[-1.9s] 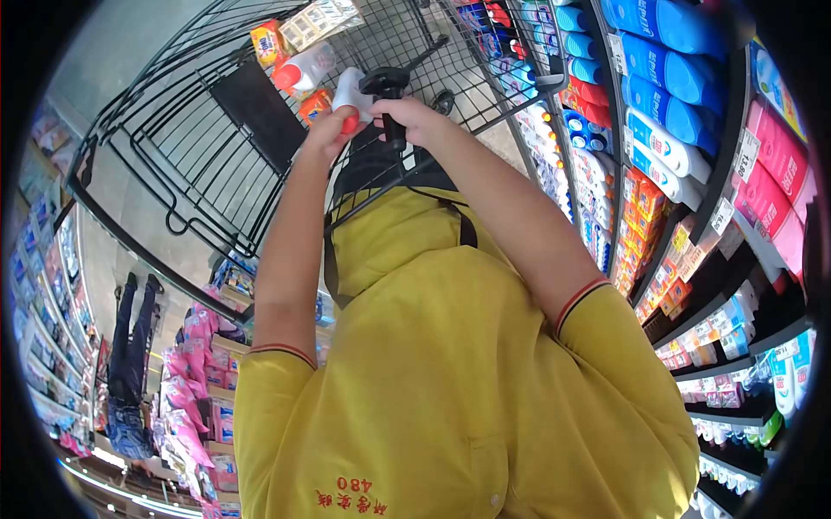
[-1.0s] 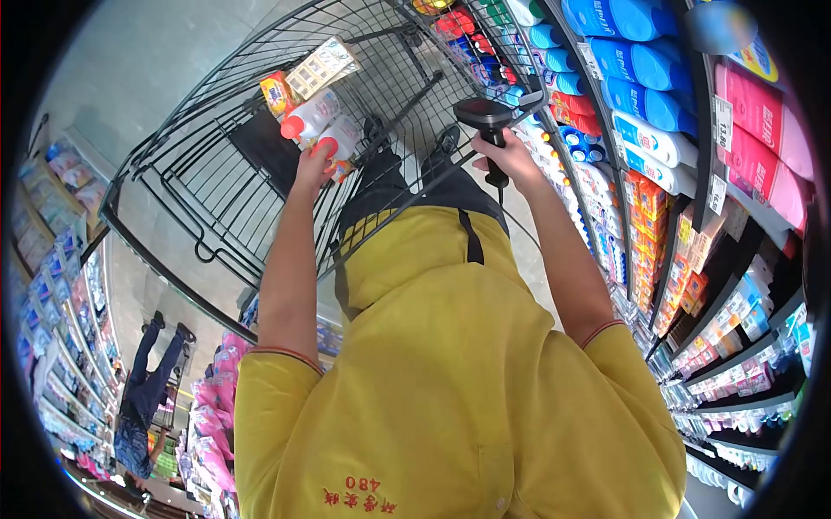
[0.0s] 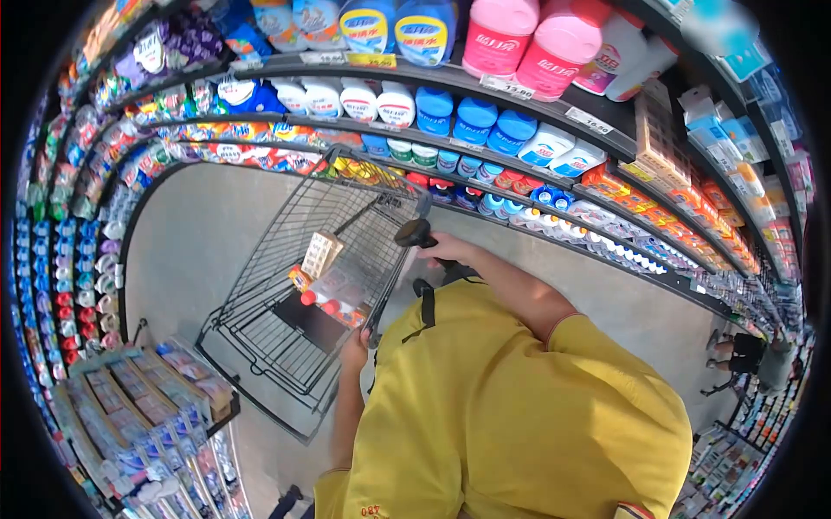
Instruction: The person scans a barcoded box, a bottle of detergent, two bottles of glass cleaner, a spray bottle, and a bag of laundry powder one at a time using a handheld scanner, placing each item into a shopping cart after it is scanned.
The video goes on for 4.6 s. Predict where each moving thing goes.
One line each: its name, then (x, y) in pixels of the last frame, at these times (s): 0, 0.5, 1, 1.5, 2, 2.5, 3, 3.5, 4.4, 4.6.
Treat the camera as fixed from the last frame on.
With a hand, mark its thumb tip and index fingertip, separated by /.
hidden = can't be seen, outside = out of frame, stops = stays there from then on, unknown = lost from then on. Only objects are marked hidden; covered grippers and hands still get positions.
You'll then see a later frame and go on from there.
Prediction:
black handheld barcode scanner: (418, 239) (519, 174) (631, 105) (623, 86) (629, 103) (653, 154) (638, 176) (601, 186) (579, 235) (585, 237)
pink detergent bottle with red cap: (561, 49) (561, 49) (561, 49) (558, 47) (556, 58) (524, 110) (493, 169) (500, 175) (431, 140) (443, 148)
black wire shopping cart: (316, 292) (381, 257) stops
left hand: (367, 331)/(363, 324) (385, 277)/(371, 265) (536, 103)/(526, 82) (564, 79)/(528, 48) (593, 92)/(540, 44) (579, 146)/(541, 87) (447, 133)/(531, 116) (450, 142)/(538, 129) (375, 91)/(470, 88) (396, 91)/(489, 97)
right hand: (419, 254)/(421, 247) (510, 189)/(507, 185) (630, 112)/(610, 83) (624, 87)/(600, 68) (624, 100)/(607, 91) (646, 174)/(604, 138) (638, 196)/(612, 179) (593, 216)/(578, 196) (584, 248)/(578, 215) (594, 251)/(588, 216)

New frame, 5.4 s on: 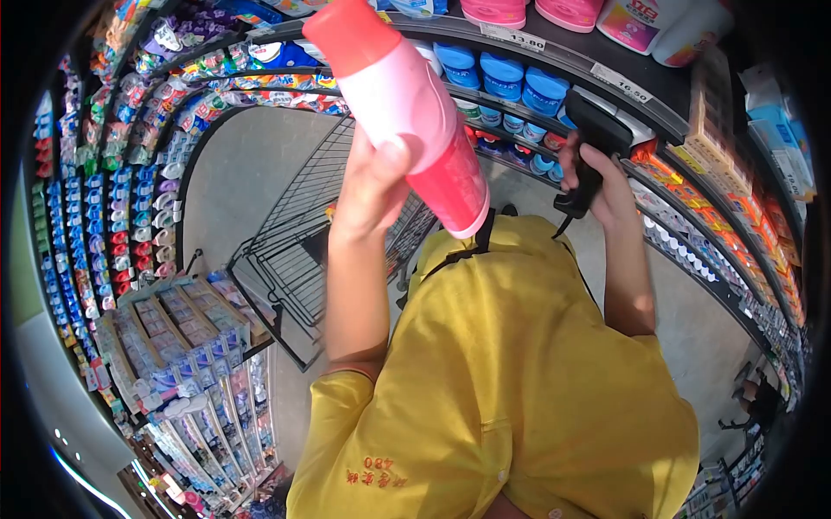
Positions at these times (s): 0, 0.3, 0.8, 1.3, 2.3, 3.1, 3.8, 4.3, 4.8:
black handheld barcode scanner: (592, 140) (536, 142) (500, 164) (422, 149) (391, 195) (382, 183) (405, 170) (395, 156) (468, 101)
pink detergent bottle with red cap: (406, 119) (427, 143) (433, 192) (348, 205) (354, 214) (342, 212) (317, 208) stops
black wire shopping cart: (312, 240) (312, 240) (312, 240) (312, 240) (312, 240) (312, 240) (266, 209) (280, 204) (295, 205)
left hand: (398, 142)/(420, 83) (490, 197)/(443, 109) (449, 265)/(414, 161) (351, 231)/(378, 220) (370, 216)/(372, 217) (351, 217)/(348, 220) (376, 252)/(375, 245) (373, 244)/(374, 234) (363, 240)/(362, 235)
right hand: (581, 158)/(563, 142) (541, 151)/(514, 148) (496, 173)/(482, 171) (417, 176)/(421, 170) (381, 208)/(389, 205) (377, 196)/(383, 197) (403, 186)/(410, 179) (393, 175)/(399, 168) (455, 120)/(454, 112)

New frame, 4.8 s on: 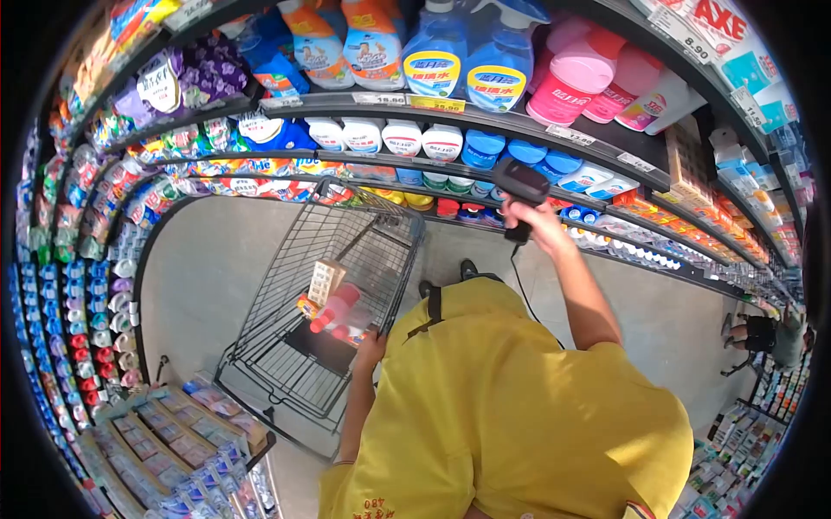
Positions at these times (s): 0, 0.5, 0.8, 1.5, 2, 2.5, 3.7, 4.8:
black handheld barcode scanner: (521, 189) (647, 140) (634, 121) (640, 149) (640, 176) (594, 168) (543, 199) (544, 193)
pink detergent bottle with red cap: (574, 78) (574, 78) (572, 78) (562, 140) (558, 168) (518, 239) (491, 287) (497, 283)
left hand: (385, 334)/(379, 329) (481, 194)/(480, 174) (560, 88)/(541, 80) (561, 93)/(564, 99) (572, 154)/(571, 150) (526, 244)/(516, 212) (462, 264)/(516, 268) (482, 258)/(518, 264)
right hand: (514, 209)/(505, 200) (644, 139)/(622, 116) (630, 122)/(612, 99) (627, 154)/(612, 141) (624, 178)/(614, 157) (586, 183)/(575, 165) (547, 241)/(526, 203) (544, 230)/(527, 202)

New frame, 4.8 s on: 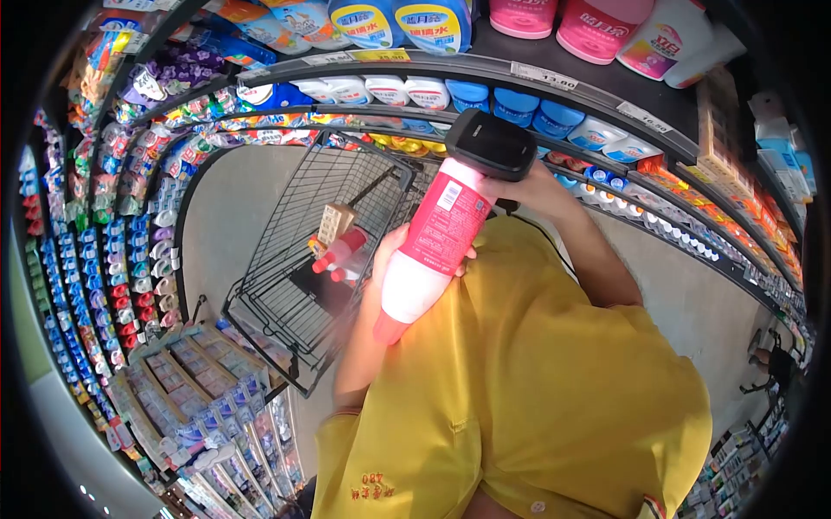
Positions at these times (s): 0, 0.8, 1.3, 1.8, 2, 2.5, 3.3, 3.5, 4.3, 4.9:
black handheld barcode scanner: (491, 147) (497, 180) (510, 199) (521, 199) (530, 191) (485, 221) (370, 248) (342, 234) (343, 233) (353, 240)
pink detergent bottle with red cap: (434, 247) (422, 234) (422, 237) (423, 245) (423, 245) (416, 240) (346, 236) (324, 232) (329, 251) (341, 256)
left hand: (400, 220)/(461, 227) (392, 212)/(448, 205) (395, 219)/(432, 191) (393, 226)/(432, 203) (393, 215)/(444, 213) (394, 208)/(431, 211) (338, 229)/(366, 225) (323, 226)/(342, 224) (344, 240)/(355, 239) (354, 249)/(361, 249)
right hand: (483, 191)/(473, 156) (501, 210)/(494, 173) (511, 224)/(505, 184) (516, 231)/(506, 187) (527, 231)/(516, 190) (493, 256)/(467, 214) (388, 273)/(374, 257) (351, 259)/(343, 247) (332, 240)/(338, 242) (345, 246)/(350, 251)

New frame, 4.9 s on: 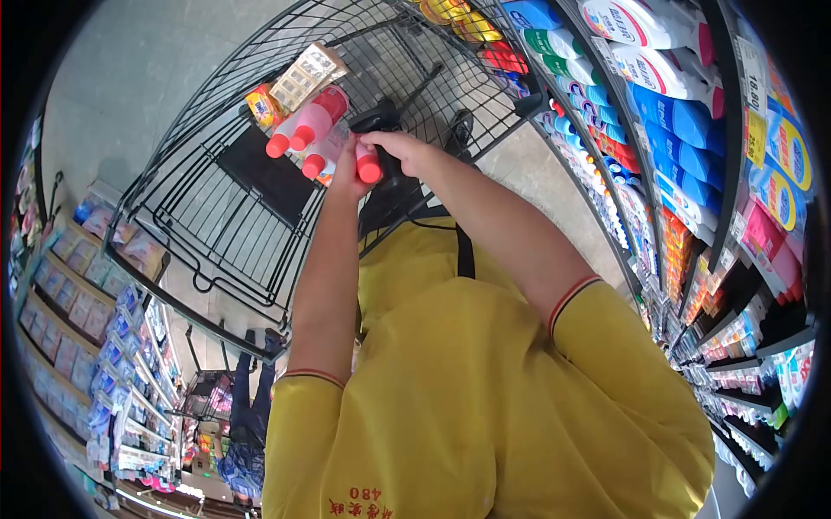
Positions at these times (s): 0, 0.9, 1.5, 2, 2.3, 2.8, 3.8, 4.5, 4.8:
black handheld barcode scanner: (379, 130) (377, 123) (493, 109) (501, 113) (555, 139) (726, 228) (784, 230) (748, 283) (703, 361)
pink detergent bottle with red cap: (366, 158) (333, 141) (339, 156) stops
twin pack of blue glass cleaner bottles: (783, 169) (783, 169) (783, 169) (783, 169) (783, 169) (783, 169) (785, 180) (764, 182) (724, 237)
black wire shopping cart: (309, 156) (309, 156) (293, 156) (288, 156) (292, 151) (311, 232) stops
left hand: (354, 134)/(367, 136) (322, 151)/(341, 158) (396, 210)/(387, 204) (384, 201)/(369, 201) (374, 200)/(362, 196) (476, 163)/(466, 135) (783, 192)/(787, 150) (780, 186)/(772, 195) (769, 208)/(759, 200)
right hand: (361, 135)/(366, 145) (363, 132)/(362, 138) (484, 134)/(486, 118) (493, 140)/(491, 120) (545, 157)/(538, 147) (719, 218)/(721, 205) (772, 231)/(787, 218) (752, 274)/(766, 274) (723, 331)/(731, 334)

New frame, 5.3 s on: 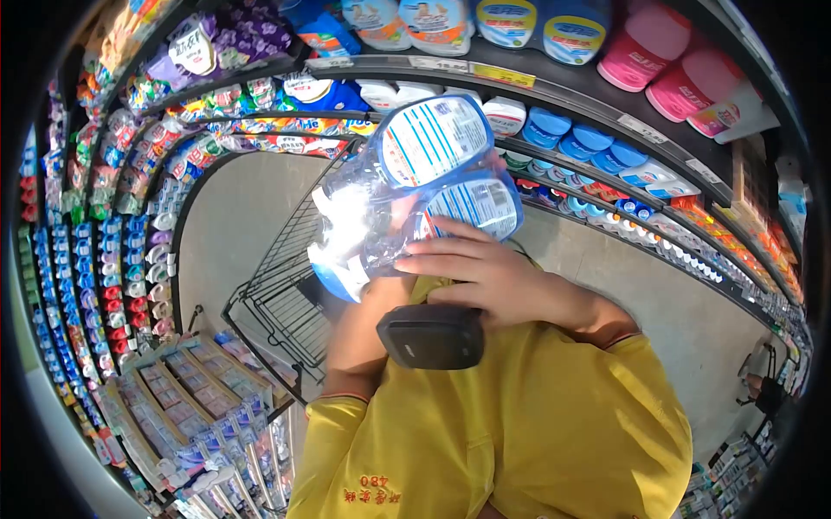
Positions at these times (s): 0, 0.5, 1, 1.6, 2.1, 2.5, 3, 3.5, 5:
black handheld barcode scanner: (431, 336) (473, 247) (456, 258) (452, 258) (453, 241) (454, 187) (422, 194) (407, 182) (374, 241)
twin pack of blue glass cleaner bottles: (418, 192) (370, 250) (348, 245) (342, 238) (343, 238) (410, 261) (411, 287) (384, 277) (365, 266)
left hand: (420, 150)/(474, 143) (366, 218)/(412, 208) (335, 229)/(375, 220) (334, 209)/(375, 204) (335, 209)/(371, 204) (406, 213)/(425, 200) (390, 221)/(406, 229) (338, 276)/(357, 269) (370, 272)/(370, 270)
right hand: (450, 311)/(443, 298) (471, 277)/(456, 231) (457, 285)/(450, 249) (453, 277)/(450, 254) (450, 266)/(446, 239) (437, 216)/(439, 183) (414, 229)/(421, 207) (401, 221)/(403, 194) (368, 250)/(373, 250)

